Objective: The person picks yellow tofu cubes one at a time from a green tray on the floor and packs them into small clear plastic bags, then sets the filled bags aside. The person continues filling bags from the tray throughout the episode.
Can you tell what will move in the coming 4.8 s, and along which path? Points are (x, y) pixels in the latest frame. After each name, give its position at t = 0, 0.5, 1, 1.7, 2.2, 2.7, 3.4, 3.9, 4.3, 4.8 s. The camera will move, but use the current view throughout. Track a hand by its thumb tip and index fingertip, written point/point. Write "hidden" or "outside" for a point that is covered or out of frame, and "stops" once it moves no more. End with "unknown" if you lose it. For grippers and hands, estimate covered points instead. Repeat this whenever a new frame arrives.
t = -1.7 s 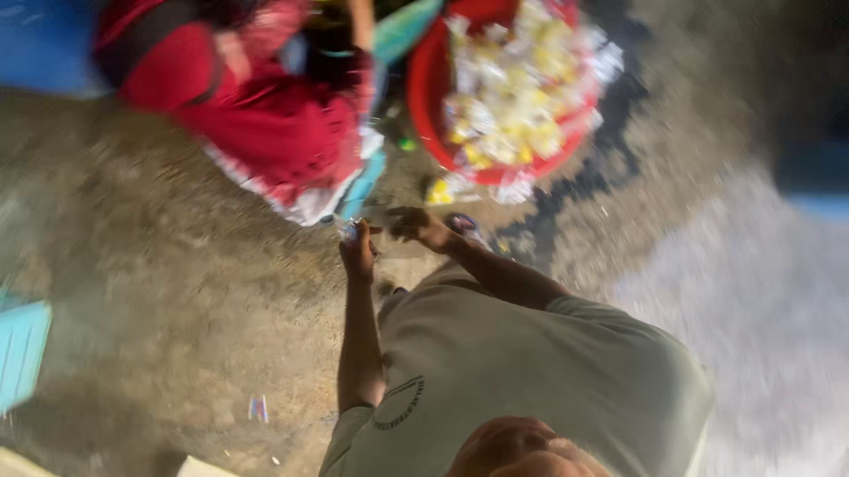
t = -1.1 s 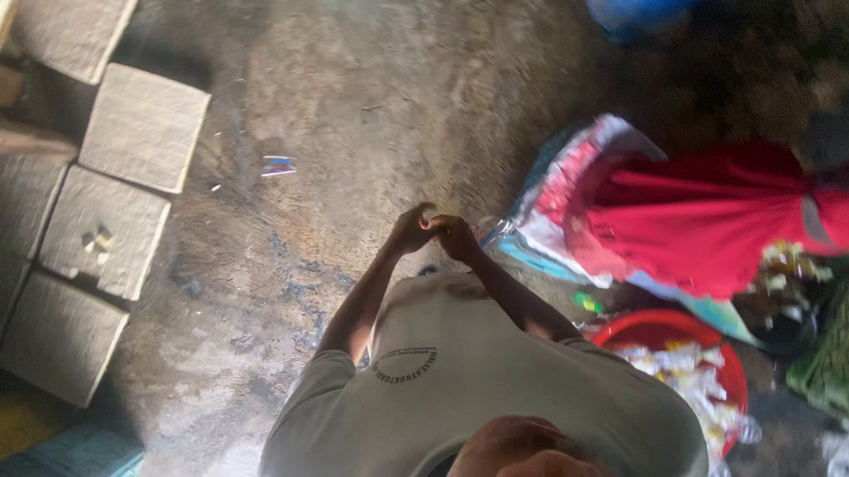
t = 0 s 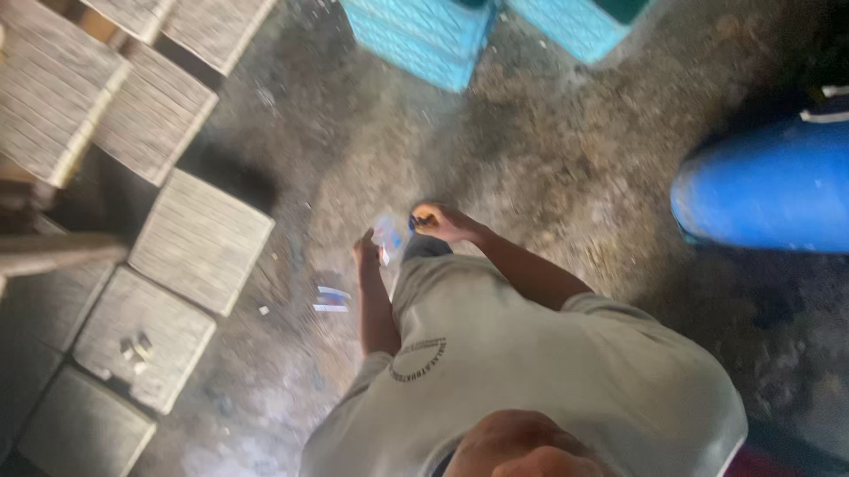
small clear plastic bag: (386, 238) (342, 121) (302, 111) (287, 23) (279, 69) (281, 56) outside outside outside outside
left hand: (369, 213)/(366, 209) (323, 78)/(329, 97) (307, 69)/(305, 82) (295, 0)/outside (291, 43)/(287, 56) (294, 33)/(291, 42) outside outside outside outside
right hand: (411, 222)/(409, 206) outside unknown

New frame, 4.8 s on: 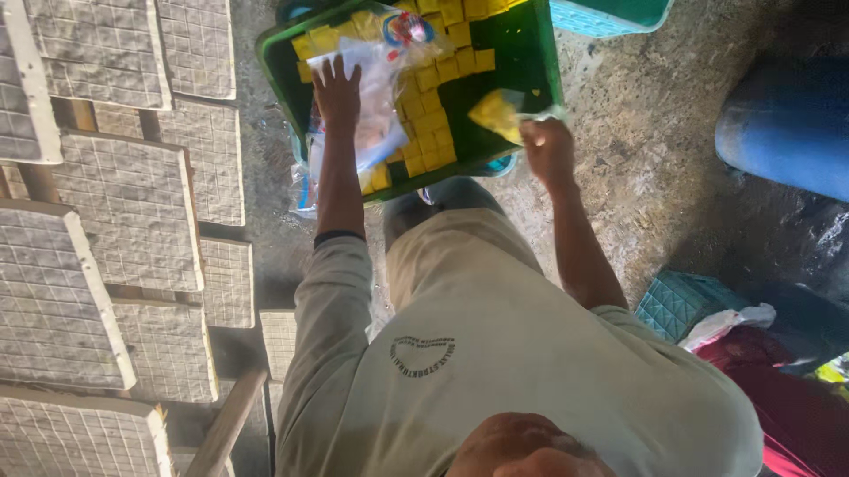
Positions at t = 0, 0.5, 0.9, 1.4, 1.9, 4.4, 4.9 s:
small clear plastic bag: (511, 117) (545, 128) stops
small clear plastic bag: (405, 37) (417, 112) (414, 153) (419, 145) (457, 133) (329, 263) (408, 210)
stack of printed clear plastic bags: (365, 117) (365, 117) (365, 117) (365, 117) (347, 121) (327, 159) (327, 159)
handful of yellow tofu cubes: (495, 114) (527, 126) stops
handful of yellow tofu cubes: hidden hidden hidden hidden hidden (423, 106) (422, 204)
left hand: (366, 66)/(353, 39) (412, 109)/(413, 97) (410, 139)/(407, 136) (401, 144)/(395, 148) (367, 147)/(335, 133) (315, 263)/(311, 254) (414, 171)/(416, 163)
right hand: (520, 127)/(520, 121) (428, 124)/(421, 111) (425, 137)/(421, 129) (444, 135)/(444, 119) (449, 139)/(455, 133) (399, 59)/(395, 63) (409, 191)/(404, 172)

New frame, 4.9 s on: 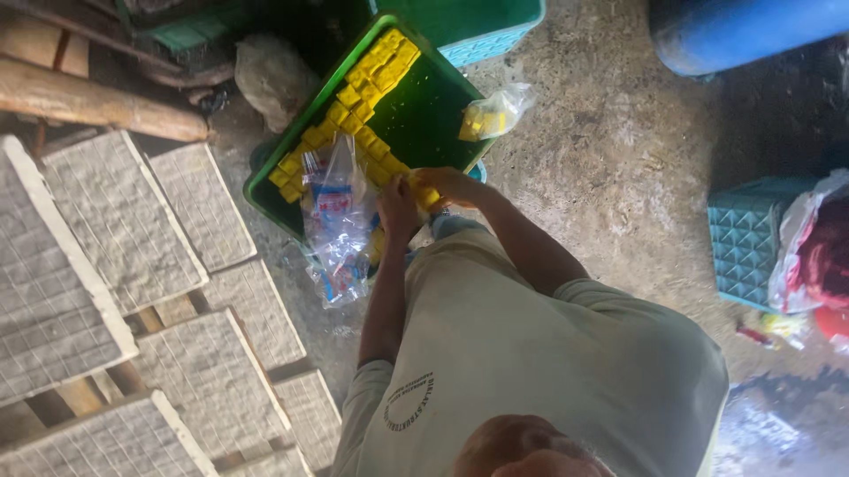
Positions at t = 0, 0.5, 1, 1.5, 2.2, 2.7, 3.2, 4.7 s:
small clear plastic bag: (419, 212) (434, 149) (456, 178) stops
small clear plastic bag: hidden hidden (339, 159) (364, 169) (377, 198) (377, 225) (353, 273) (362, 377)
stack of printed clear plastic bags: (337, 219) (328, 207) (338, 241) (327, 207) (334, 224) stops
handful of yellow tofu cubes: (424, 193) (425, 161) (439, 165) stops
left hand: (407, 176)/(405, 172) (367, 207)/(332, 187) (325, 181)/(322, 179) (318, 219)/(315, 220) (364, 226)/(353, 202) (377, 236)/(367, 230) (364, 315)/(356, 293) (368, 376)/(362, 376)
right hand: (407, 185)/(396, 176) (434, 138)/(433, 130) (336, 216)/(330, 175) (352, 162)/(351, 157) (370, 213)/(372, 220) (373, 254)/(371, 242) (363, 282)/(349, 273) (376, 197)/(396, 181)

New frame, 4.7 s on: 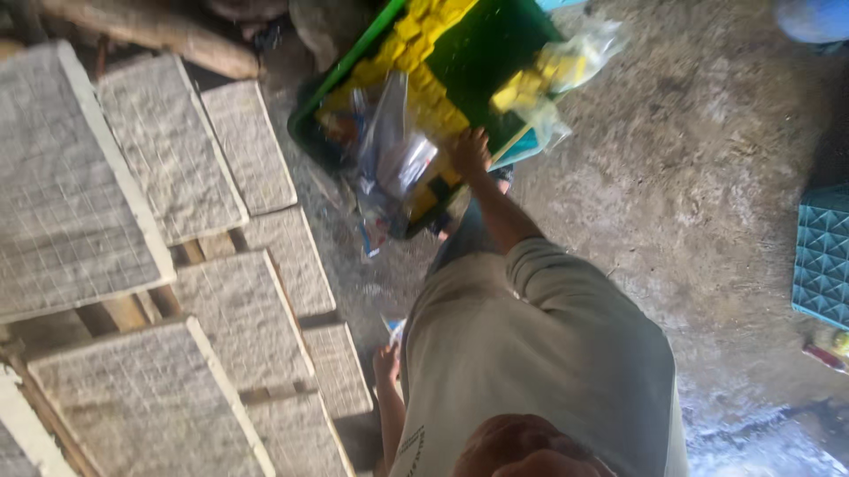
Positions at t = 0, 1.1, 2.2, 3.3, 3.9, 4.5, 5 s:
small clear plastic bag: (394, 330) (372, 317) (464, 142) (491, 117) stops
small clear plastic bag: hidden hidden hidden (369, 144) (357, 189) (408, 203) (402, 199)
handful of yellow tofu cubes: (451, 154) (440, 133) (466, 140) (485, 116) stops
left hand: (400, 329)/(394, 328) (362, 312)/(356, 307) (452, 130)/(450, 120) (378, 154)/(362, 148) (340, 199)/(321, 200) (399, 184)/(405, 173) (342, 212)/(355, 195)
right hand: (434, 136)/(457, 120) (428, 124)/(441, 102) (444, 153)/(437, 147) (453, 148)/(458, 126) (388, 123)/(384, 137) (425, 187)/(413, 182) (416, 164)/(403, 150)

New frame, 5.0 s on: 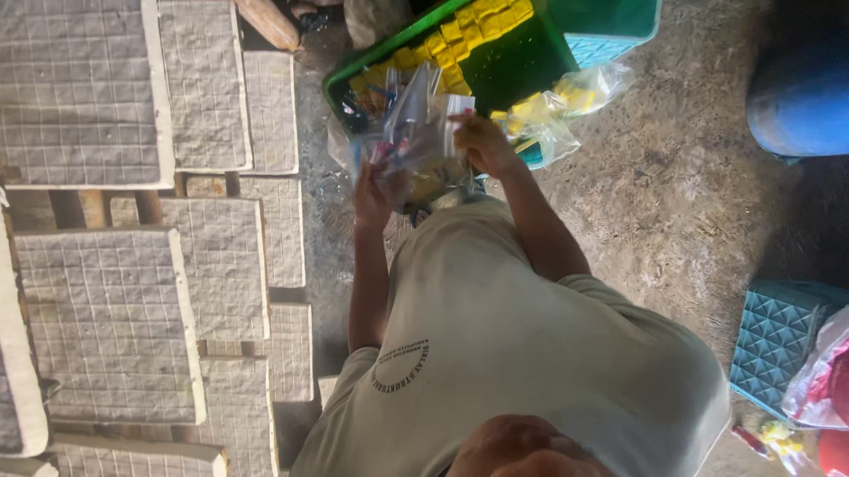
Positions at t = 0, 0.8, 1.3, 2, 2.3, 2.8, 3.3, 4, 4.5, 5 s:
small clear plastic bag: (422, 162) (423, 146) (437, 176) (415, 344) (401, 329) (418, 334) (416, 317) (379, 246) (473, 128) (519, 85)
handful of yellow tofu cubes: (511, 16) (511, 16) (511, 16) (497, 4) (497, 4) (490, 2) outside (482, 19) (488, 125) (518, 88)
left hand: (364, 160)/(379, 151) (425, 145)/(416, 148) (429, 176)/(423, 160) (434, 312)/(425, 325) (420, 295)/(413, 309) (435, 303)/(428, 318) (432, 293)/(428, 303) (382, 229)/(373, 228) (472, 93)/(470, 81) (506, 47)/(502, 44)
right hand: (446, 128)/(436, 116) (433, 143)/(431, 133) (456, 137)/(447, 133) outside outside outside outside outside (475, 107)/(465, 95) (491, 100)/(501, 54)

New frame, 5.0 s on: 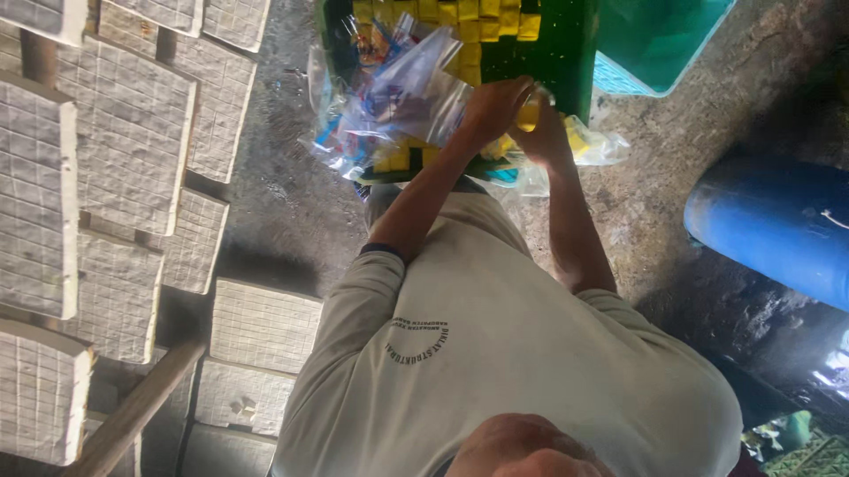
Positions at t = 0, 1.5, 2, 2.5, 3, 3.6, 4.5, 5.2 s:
small clear plastic bag: (531, 111) (511, 152) stops
small clear plastic bag: hidden (302, 166) (310, 206) (309, 251) (303, 213) (360, 180) (242, 283) (250, 268)
stack of printed clear plastic bags: (395, 93) hidden (533, 96) (533, 96) (523, 84) (495, 122) hidden hidden
handful of yellow tofu cubes: (528, 115) (513, 150) (513, 150) (513, 150) (513, 150) (513, 150) hidden hidden
left hand: (537, 90)/(536, 83) (280, 204)/(276, 199) (299, 236)/(277, 230) (290, 266)/(283, 264) (302, 214)/(302, 202) (334, 161)/(322, 151) (236, 277)/(235, 280) (248, 255)/(250, 259)

